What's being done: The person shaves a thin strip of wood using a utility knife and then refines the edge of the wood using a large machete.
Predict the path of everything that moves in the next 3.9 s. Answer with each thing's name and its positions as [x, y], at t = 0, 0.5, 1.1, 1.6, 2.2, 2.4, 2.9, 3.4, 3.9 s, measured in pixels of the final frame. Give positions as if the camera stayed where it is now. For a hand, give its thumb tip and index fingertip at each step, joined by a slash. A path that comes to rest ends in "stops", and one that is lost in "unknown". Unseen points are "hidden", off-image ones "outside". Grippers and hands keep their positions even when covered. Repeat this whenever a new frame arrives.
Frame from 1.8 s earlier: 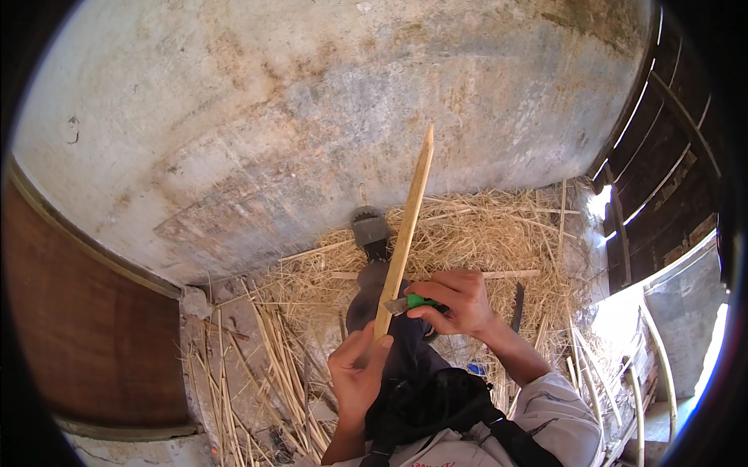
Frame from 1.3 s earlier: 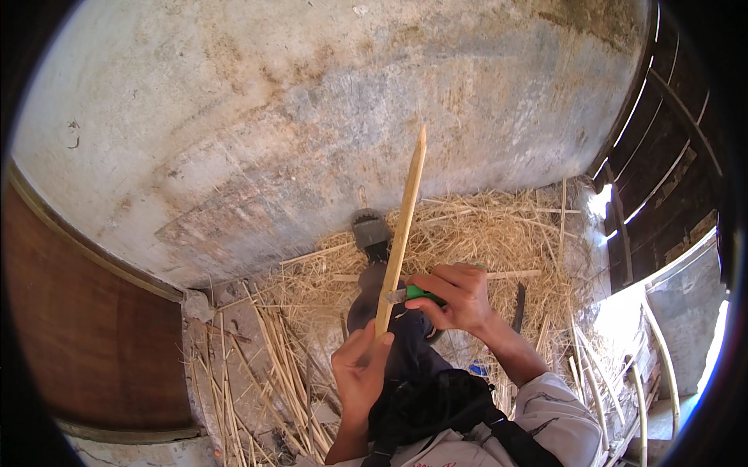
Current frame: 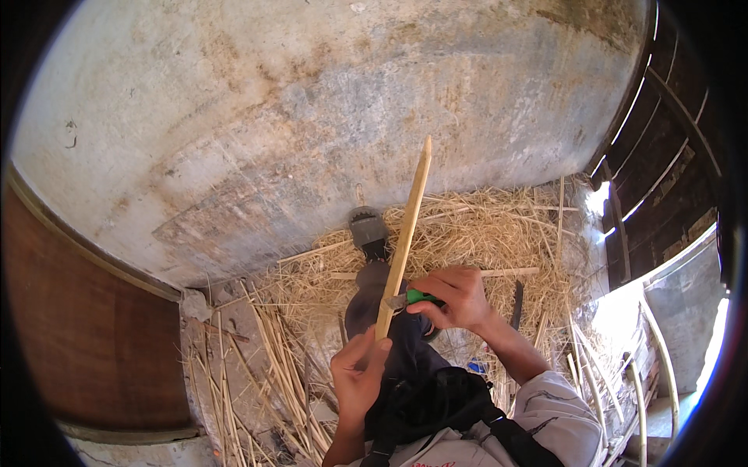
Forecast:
pointed bamboo strip: [394, 278] [388, 280] [389, 284] [390, 275] [389, 274] [390, 272] [405, 259] [409, 263] [417, 257]
green utility knife: [418, 298] [423, 265] [418, 301] [412, 305] [411, 301] [410, 301] [437, 258] [444, 257] [442, 272]
left hand: [388, 343]/[382, 326] [385, 346]/[373, 329] [378, 346]/[363, 326] [379, 338]/[365, 319] [383, 335]/[367, 314] [385, 337]/[371, 316] [389, 352]/[387, 324] [390, 352]/[391, 345] [387, 337]/[390, 342]
right hand: [407, 312]/[413, 291] [418, 266]/[424, 248] [408, 314]/[414, 291] [401, 316]/[410, 296] [399, 312]/[412, 294] [398, 312]/[411, 292] [419, 265]/[429, 253] [430, 265]/[435, 254] [427, 286]/[433, 259]

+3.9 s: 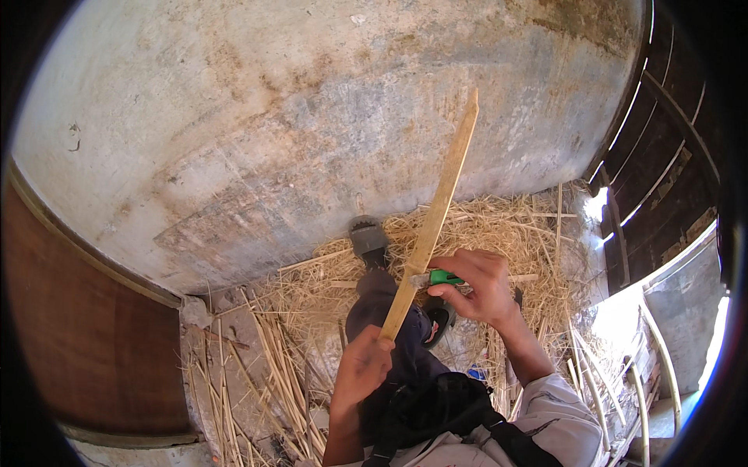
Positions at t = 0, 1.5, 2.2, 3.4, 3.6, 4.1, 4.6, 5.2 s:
pointed bamboo strip: [417, 264] [410, 274] [409, 267] [390, 281] [401, 273] [402, 274] [421, 303] [423, 300]
green utility knife: [442, 278] [436, 288] [434, 280] [457, 262] [430, 289] [432, 284] [492, 197] [473, 233]
left hand: [388, 342]/[391, 347] [380, 356]/[381, 374] [383, 350]/[387, 368] [367, 360]/[370, 374] [370, 359]/[374, 374] [375, 361]/[381, 374] [384, 380]/[386, 394] [383, 368]/[392, 382]
right hand: [427, 291]/[433, 265] [421, 303]/[430, 277] [418, 290]/[430, 268] [440, 273]/[446, 254] [418, 306]/[424, 282] [415, 299]/[425, 275] [483, 194]/[481, 192] [454, 235]/[441, 229]

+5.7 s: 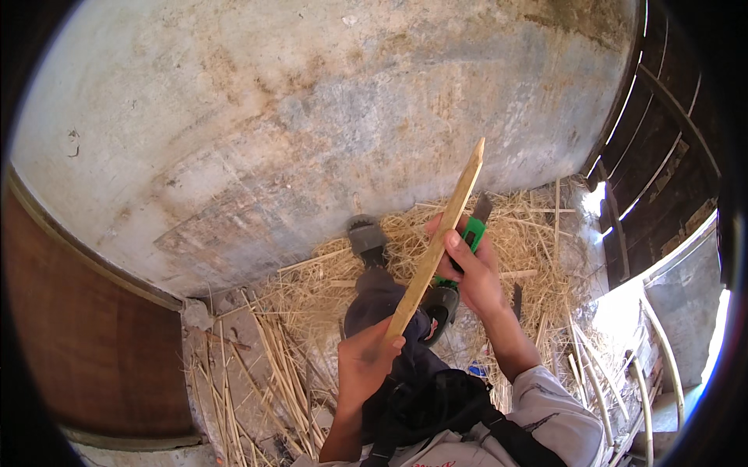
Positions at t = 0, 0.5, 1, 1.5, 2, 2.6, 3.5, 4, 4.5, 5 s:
pointed bamboo strip: [416, 290] [403, 269] [398, 271] [388, 272] [388, 295] [369, 303] [385, 284] [390, 296] [387, 322] [372, 296]
green utility knife: [471, 236] [424, 303] [421, 299] [416, 292] [433, 216] [451, 234] [407, 317] [429, 267] [475, 153] [398, 316]
left hand: [395, 340]/[395, 314] [387, 331]/[398, 314] [386, 333]/[393, 318] [380, 339]/[386, 322] [382, 356]/[388, 344] [352, 347]/[387, 350] [358, 334]/[385, 365] [362, 342]/[384, 372] [369, 363]/[383, 390] [379, 346]/[377, 362]
right hand: [451, 232]/[434, 228] [415, 319]/[420, 294] [413, 312]/[418, 287] [406, 306]/[410, 278] [422, 226]/[428, 209] [442, 238]/[445, 229] [403, 330]/[404, 308] [409, 291]/[415, 270] [470, 161]/[467, 167] [394, 330]/[393, 309]

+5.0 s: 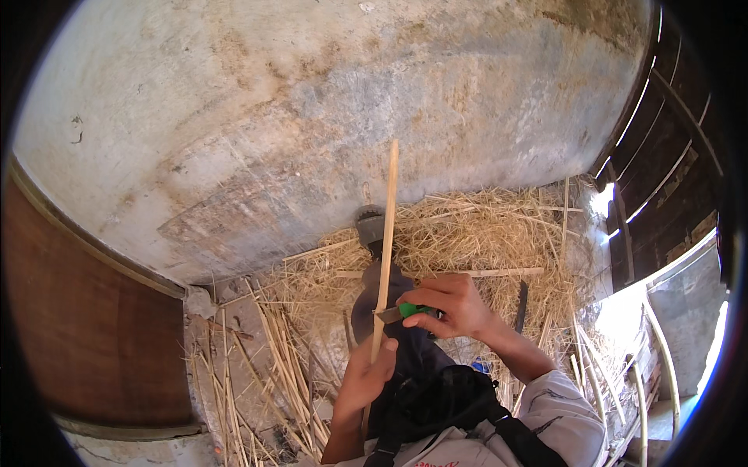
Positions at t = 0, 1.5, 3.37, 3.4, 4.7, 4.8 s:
pointed bamboo strip: [383, 290] [379, 300] [384, 283] [384, 284] [399, 281] [400, 281]
green utility knife: [410, 311] [468, 224] [412, 306] [412, 306] [427, 299] [427, 303]
left hand: [389, 341]/[386, 356] [385, 346]/[385, 365] [390, 330]/[383, 338] stops
right hand: [406, 324]/[405, 304] [455, 229]/[454, 219] [406, 319]/[410, 298] [406, 319]/[410, 298] [417, 312]/[412, 287] [414, 318]/[411, 292]

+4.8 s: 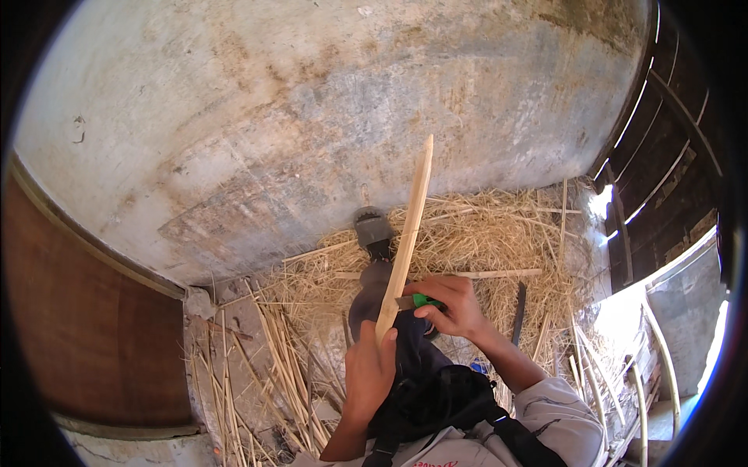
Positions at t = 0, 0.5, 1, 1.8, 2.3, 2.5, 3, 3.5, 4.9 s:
pointed bamboo strip: [396, 280] [386, 284] [381, 288] [380, 275] [389, 303] [379, 300] [390, 303] [372, 307] [381, 283]
green utility knife: [423, 301] [415, 281] [466, 227] [406, 295] [493, 191] [461, 247] [465, 233] [544, 211] [406, 301]
left hand: [389, 331]/[381, 334] [387, 331]/[375, 337] [380, 332]/[372, 340] [382, 330]/[372, 335] [384, 351]/[371, 356] [378, 341]/[367, 348] [388, 344]/[374, 350] [372, 344]/[364, 350] [376, 332]/[380, 344]
right hand: [410, 316]/[407, 291] [407, 292]/[407, 266] [459, 230]/[454, 231] [395, 307]/[404, 286] [492, 188]/[481, 190] [447, 249]/[442, 242] [435, 236]/[434, 235] [514, 206]/[522, 199] [399, 313]/[396, 286]

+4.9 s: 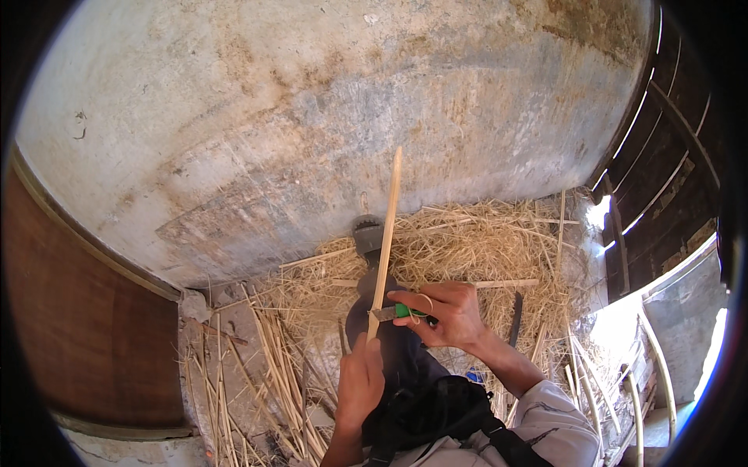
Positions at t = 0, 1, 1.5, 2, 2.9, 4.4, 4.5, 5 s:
pointed bamboo strip: [380, 292] [412, 326] [293, 273] [187, 341] [325, 281] [384, 191] [405, 191] [469, 171]
green utility knife: [406, 311] [488, 167] [508, 275] [523, 333] [528, 270] [477, 313] [491, 297] [488, 272]
left hand: [374, 341]/[378, 353] [388, 377]/[388, 385] [299, 326]/[300, 324] [125, 382]/[135, 360] [222, 293]/[220, 277] [425, 299]/[417, 287] [431, 306]/[422, 295] [438, 310]/[430, 294]
right hand: [398, 323]/[395, 295] [481, 166]/[484, 163] [496, 285]/[506, 269] [517, 352]/[521, 338] [507, 260]/[520, 234] [444, 314]/[437, 294] [457, 297]/[446, 274] [445, 265]/[439, 236]

